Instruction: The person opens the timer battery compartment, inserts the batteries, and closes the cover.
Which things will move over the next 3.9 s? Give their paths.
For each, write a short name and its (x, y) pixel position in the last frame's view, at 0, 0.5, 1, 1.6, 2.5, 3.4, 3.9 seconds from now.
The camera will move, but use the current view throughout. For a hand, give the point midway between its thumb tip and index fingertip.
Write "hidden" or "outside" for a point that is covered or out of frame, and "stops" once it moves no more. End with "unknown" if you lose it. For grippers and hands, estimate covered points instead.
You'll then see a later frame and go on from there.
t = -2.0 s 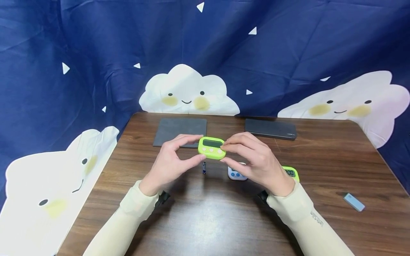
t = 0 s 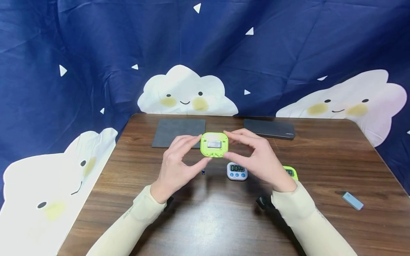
green digital timer: (215, 145) (218, 148) (218, 147) (218, 151) (208, 145) (215, 157) (215, 159)
green battery cover: (215, 136) (218, 138) (218, 138) (221, 141) (216, 140) (224, 157) (224, 158)
left hand: (211, 148) (213, 152) (213, 151) (212, 153) (211, 149) (217, 158) (217, 159)
right hand: (229, 144) (232, 150) (232, 150) (233, 152) (222, 152) (224, 159) (228, 151)

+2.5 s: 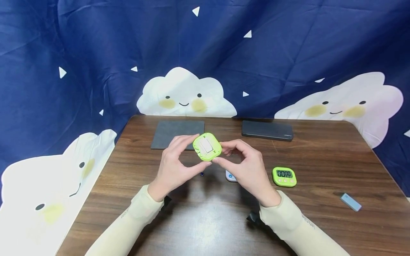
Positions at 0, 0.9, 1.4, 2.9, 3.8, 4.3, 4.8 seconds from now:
green digital timer: (207, 146) (214, 159) (213, 160) (206, 152) (201, 147) (202, 148) (204, 150)
green battery cover: (215, 142) (223, 158) (223, 159) (226, 158) (200, 193) stops
left hand: (210, 150) (215, 159) (215, 160) (209, 153) (204, 148) stops
right hand: (221, 153) (222, 160) (226, 152) (228, 154) (205, 188) (204, 168) (204, 167)

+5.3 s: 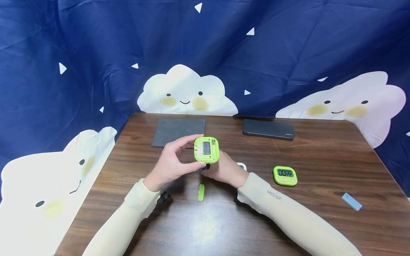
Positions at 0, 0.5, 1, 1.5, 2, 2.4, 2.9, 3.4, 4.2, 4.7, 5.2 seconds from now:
small dark battery: (210, 153) (220, 131) (214, 148) (214, 150) (213, 148) (213, 147) (212, 147) (212, 147) (209, 148) stops
right hand: (207, 162) (224, 134) (219, 151) (218, 150) (220, 146) (218, 146) (217, 146) (217, 147) (214, 153) (205, 194) (206, 195)

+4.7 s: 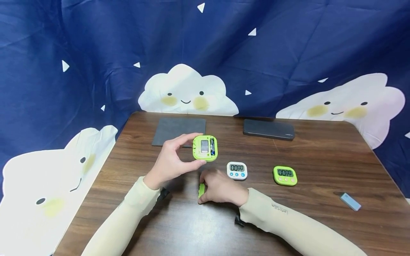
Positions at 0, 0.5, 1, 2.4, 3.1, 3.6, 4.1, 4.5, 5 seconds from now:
green battery cover: (201, 191) (201, 191) (201, 188) (216, 144) (215, 143) (214, 142) (212, 141) (212, 140) (214, 143)
right hand: (205, 193) (206, 194) (204, 189) (218, 142) stops

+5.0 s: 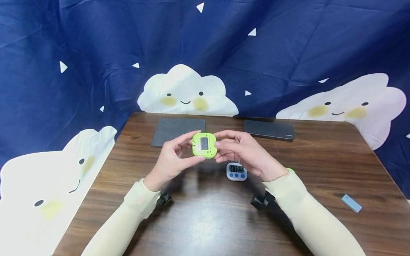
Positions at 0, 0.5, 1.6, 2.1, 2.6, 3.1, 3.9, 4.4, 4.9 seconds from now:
green digital timer: (204, 145) (205, 147) (203, 146) (203, 147) (205, 140) (206, 143) (204, 144) (197, 147) (190, 168)
left hand: (207, 145) (208, 147) (206, 146) (207, 147) (204, 143) (207, 145) (204, 146) (196, 149) (190, 170)
right hand: (218, 142) (219, 143) (212, 151) (209, 155) (216, 144) (222, 140) (215, 145) (207, 149) (200, 169)

